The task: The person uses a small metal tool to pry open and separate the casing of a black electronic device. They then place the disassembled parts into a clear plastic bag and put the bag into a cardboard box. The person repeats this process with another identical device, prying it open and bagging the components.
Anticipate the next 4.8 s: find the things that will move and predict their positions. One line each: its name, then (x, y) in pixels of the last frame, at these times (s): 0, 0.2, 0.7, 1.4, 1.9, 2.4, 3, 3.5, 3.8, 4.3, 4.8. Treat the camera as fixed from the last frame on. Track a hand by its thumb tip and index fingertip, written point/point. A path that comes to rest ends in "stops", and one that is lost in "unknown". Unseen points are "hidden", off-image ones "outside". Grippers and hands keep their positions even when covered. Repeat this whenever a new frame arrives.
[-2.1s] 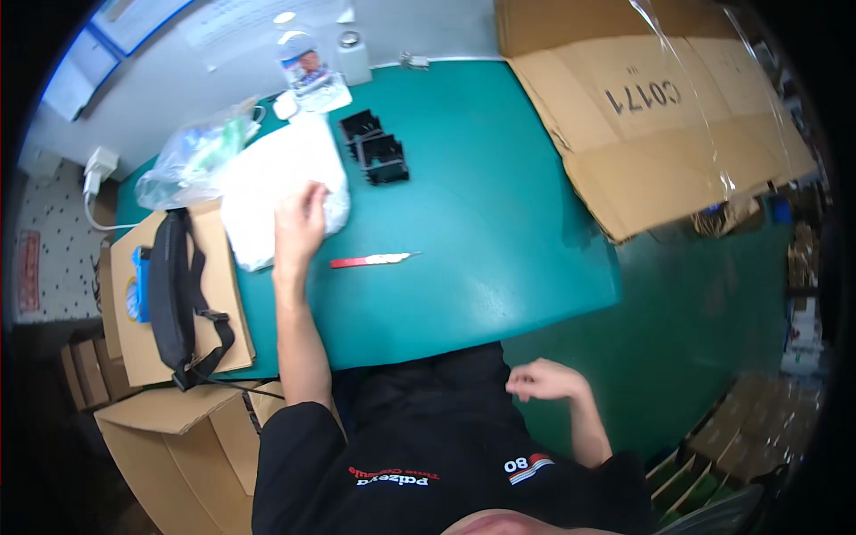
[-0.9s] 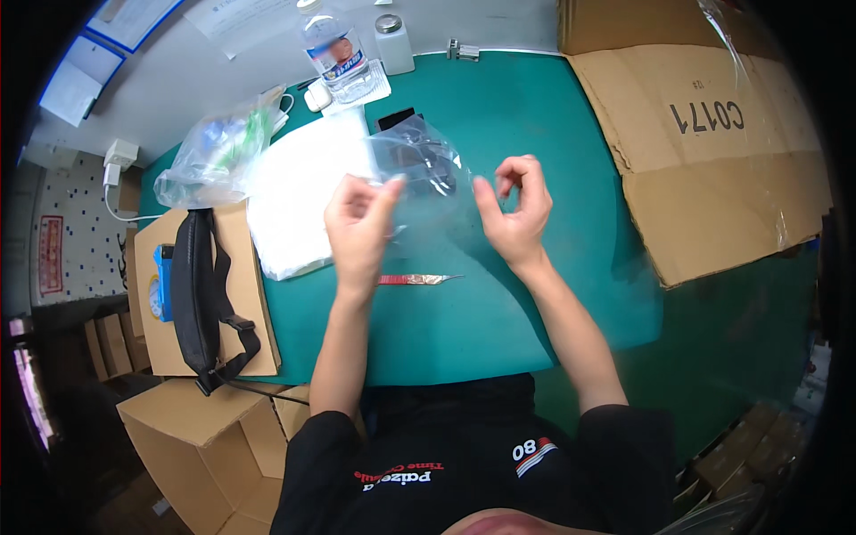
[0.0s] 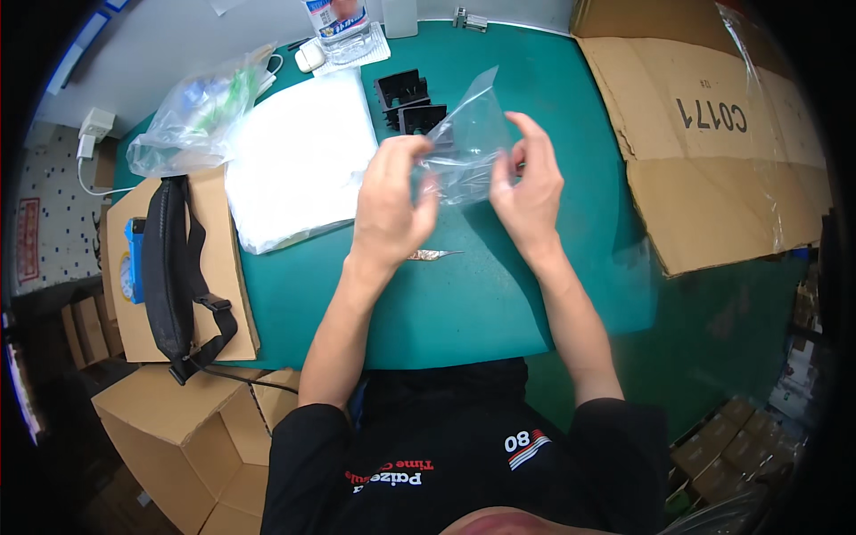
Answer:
black plastic housing: (424, 126) (424, 126) (436, 146) (468, 185) (453, 175) (436, 166) (446, 173) (480, 136) (536, 137) stops
clear plastic bag: (464, 150) (464, 155) (507, 139) (482, 136) (463, 119) (443, 144) (450, 145) (487, 142) (544, 133) (554, 137) (554, 137)
left hand: (438, 184)/(427, 145) (459, 193)/(435, 118) (422, 178)/(421, 158) (444, 210)/(457, 167) (444, 197)/(436, 157) (439, 185)/(412, 158) (448, 176)/(414, 159) (416, 156)/(413, 146) (324, 165)/(319, 162) (327, 163)/(322, 167) (324, 162)/(318, 159)
right hand: (504, 152)/(509, 121) (505, 156)/(500, 111) (538, 129)/(536, 115) (500, 141)/(488, 123) (496, 153)/(505, 143) (461, 192)/(464, 182) (432, 205)/(466, 181) (533, 135)/(527, 119) (587, 134)/(578, 108) (524, 175)/(534, 153) (460, 191)/(459, 182)

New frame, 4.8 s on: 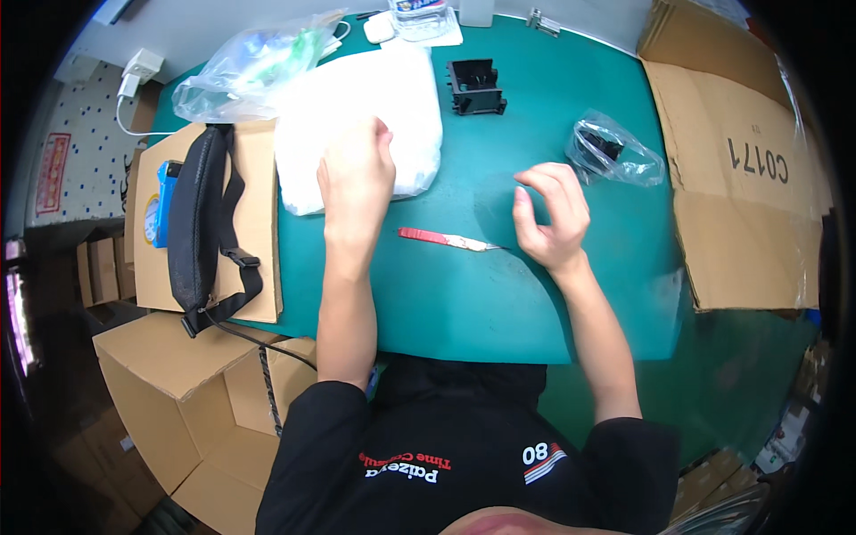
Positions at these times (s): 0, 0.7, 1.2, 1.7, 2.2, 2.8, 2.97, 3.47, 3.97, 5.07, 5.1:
clear plastic bag: hidden (407, 190) (419, 166) (416, 182) (526, 192) (497, 176) (489, 159) (514, 159) (510, 162) (508, 195) (510, 188)
left hand: (385, 135)/(379, 131) (405, 141)/(400, 138) (397, 127)/(399, 123) (377, 117)/(377, 116) (388, 135)/(380, 145) (485, 154)/(480, 161) (468, 137)/(466, 140) (523, 193)/(511, 177) (492, 165)/(483, 164) (462, 150)/(468, 93) (462, 144)/(466, 79)
right hand: (520, 189)/(522, 179) (435, 204)/(444, 187) (412, 180)/(435, 169) (419, 166)/(437, 182) (545, 146)/(540, 156) (556, 164)/(526, 169) (523, 175)/(514, 183) (535, 176)/(544, 213) (541, 176)/(559, 206) (532, 182)/(519, 137) (535, 178)/(522, 136)

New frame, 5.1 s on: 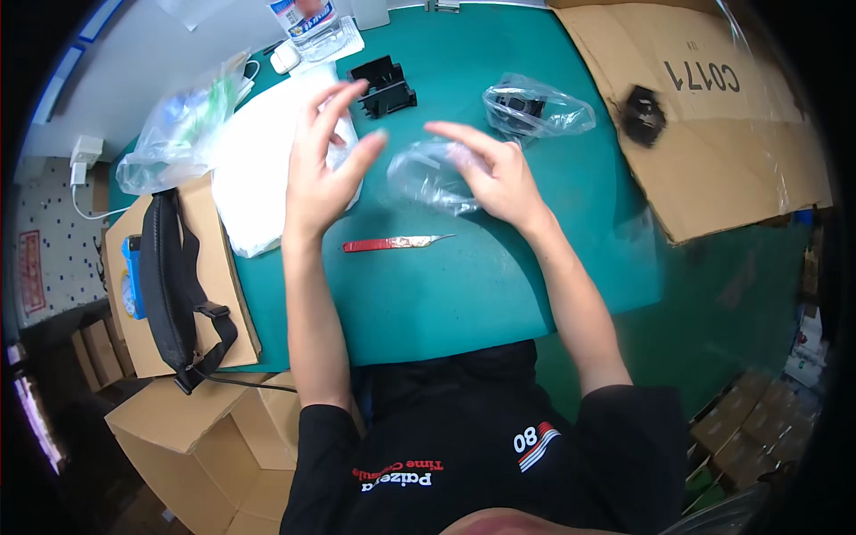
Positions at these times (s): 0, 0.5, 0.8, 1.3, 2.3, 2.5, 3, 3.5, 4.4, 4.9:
black plastic housing: (515, 108) (515, 108) (515, 108) (515, 108) (515, 108) (515, 108) (515, 108) (515, 108) (463, 102) (470, 129)
black plastic housing: (383, 87) (378, 104) (444, 169) (441, 172) (447, 131) (463, 127) (452, 179) (448, 163) (406, 160) (399, 148)
clear plastic bag: (538, 110) (538, 110) (538, 110) (538, 110) (538, 110) (538, 110) (538, 110) (538, 110) (446, 98) (467, 113)
clear plastic bag: (436, 175) (456, 145) (443, 109) (436, 117) (462, 130) (456, 118) (444, 169) (449, 156) (405, 154) (398, 143)
left hand: (374, 147)/(361, 84) (381, 131)/(355, 115) (417, 201)/(402, 128) (425, 198)/(430, 147) (457, 178)/(468, 157) (422, 152)/(409, 128) (383, 137)/(392, 148) (448, 202)/(447, 169) (396, 187)/(400, 165) (393, 176)/(396, 152)
right hand: (461, 157)/(433, 120) (474, 128)/(462, 124) (475, 128)/(462, 107) (468, 137)/(463, 102) (478, 129)/(487, 140) (492, 131)/(492, 128) (488, 148)/(466, 121) (469, 150)/(473, 107) (456, 127)/(468, 83) (487, 110)/(500, 97)

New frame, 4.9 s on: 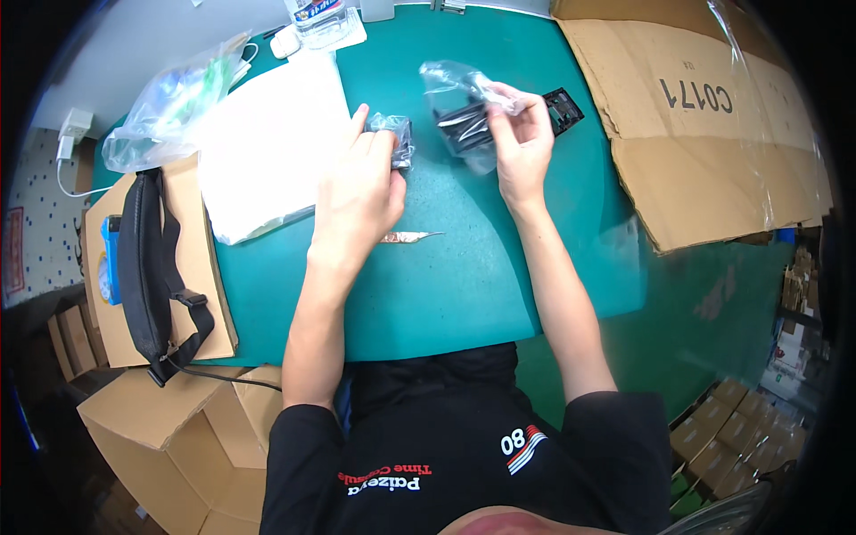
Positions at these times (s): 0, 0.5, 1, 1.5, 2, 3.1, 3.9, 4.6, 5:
black plastic housing: (465, 128) (457, 148) (450, 140) hidden hidden hidden hidden hidden hidden
clear plastic bag: (464, 112) (457, 135) (445, 132) hidden hidden hidden hidden hidden hidden
left hand: (385, 170)/(390, 145) (402, 165)/(432, 131) (424, 159)/(447, 133) (460, 142)/(450, 131) (330, 466)/(322, 434) (214, 347)/(217, 339) (267, 471)/(273, 470) (265, 467)/(261, 469) (198, 473)/(203, 466)
right hand: (485, 111)/(499, 99) (462, 125)/(471, 89) (461, 118)/(457, 113) (475, 99)/(480, 76) (524, 91)/(512, 86) (502, 104)/(492, 99) (504, 101)/(493, 96) (531, 101)/(524, 92) (609, 96)/(626, 90)

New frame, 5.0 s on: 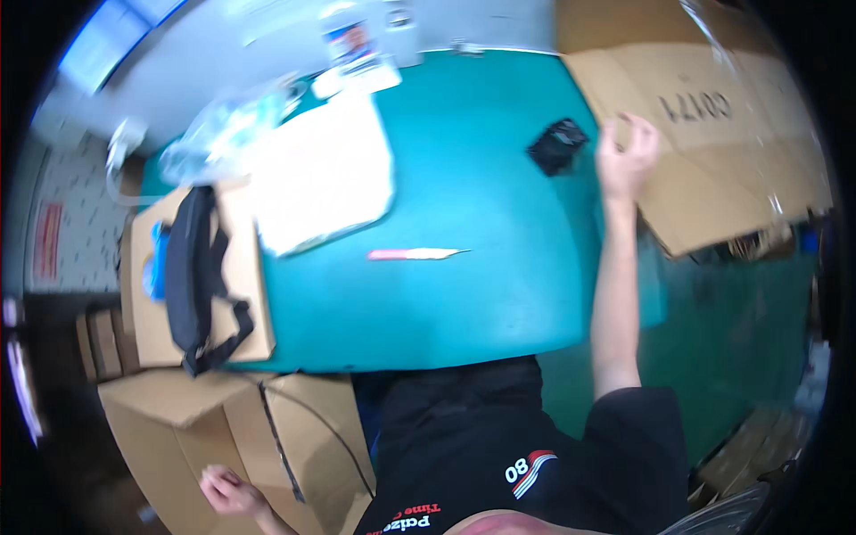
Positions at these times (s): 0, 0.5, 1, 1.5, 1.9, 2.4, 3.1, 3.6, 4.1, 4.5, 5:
black plastic housing: (558, 146) (545, 143) (509, 177) (478, 202) stops
red-handled metal knife: (416, 253) (425, 257) (404, 186) (423, 187) (442, 215) (440, 228) (439, 229) (440, 230) (442, 229) (445, 228) (442, 215)
left hand: (212, 469)/(218, 464) (418, 270)/(423, 247) (400, 195)/(403, 188) (412, 193)/(417, 174) (433, 214)/(434, 196) (434, 231)/(434, 214) (426, 230)/(433, 215) (425, 231)/(430, 223) (428, 230)/(430, 224) (433, 231)/(433, 223) (429, 217)/(428, 211)
right hand: (609, 120)/(623, 112) (521, 157)/(543, 116) (485, 202)/(496, 144) (453, 237)/(470, 183) stops

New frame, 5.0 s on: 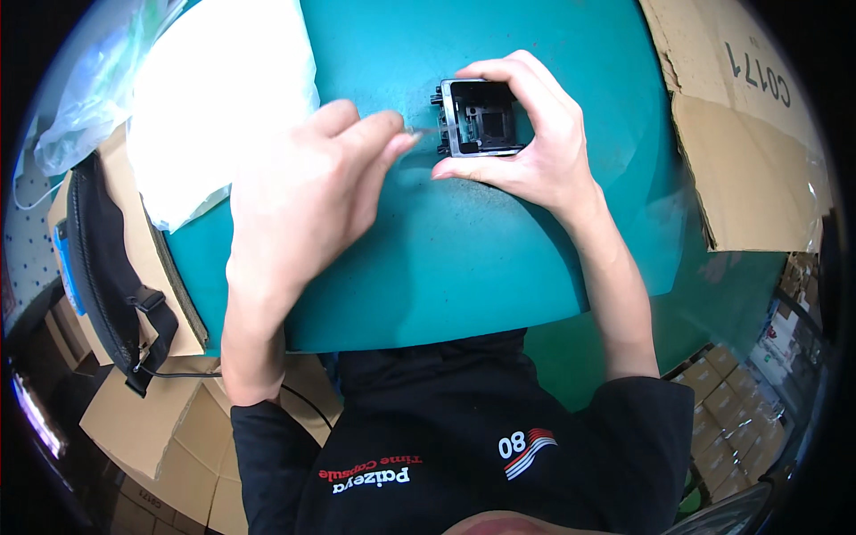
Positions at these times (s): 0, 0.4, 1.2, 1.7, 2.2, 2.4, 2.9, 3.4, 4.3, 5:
black plastic housing: (479, 118) (479, 118) (480, 120) (478, 168) (484, 180) (484, 180) (485, 150) (472, 155) (534, 116) (510, 133)
red-handled metal knife: (413, 132) (408, 103) (371, 83) (436, 118) (445, 138) (444, 145) (415, 146) (429, 164) (410, 124) (456, 166)
left hand: (391, 139)/(388, 128) (386, 109)/(380, 101) (365, 89)/(360, 86) (415, 130)/(433, 111) (423, 149)/(441, 120) (419, 152)/(442, 119) (383, 160)/(386, 153) (392, 178)/(393, 175) (379, 142)/(392, 99) (433, 178)/(434, 134)
right hand: (434, 169)/(470, 80) (432, 172)/(481, 80) (439, 169)/(452, 74) (531, 249)/(469, 91) (577, 252)/(462, 105) (561, 261)/(464, 97) (480, 249)/(495, 88) (458, 247)/(474, 107) (611, 169)/(528, 46) (588, 70)/(462, 82)

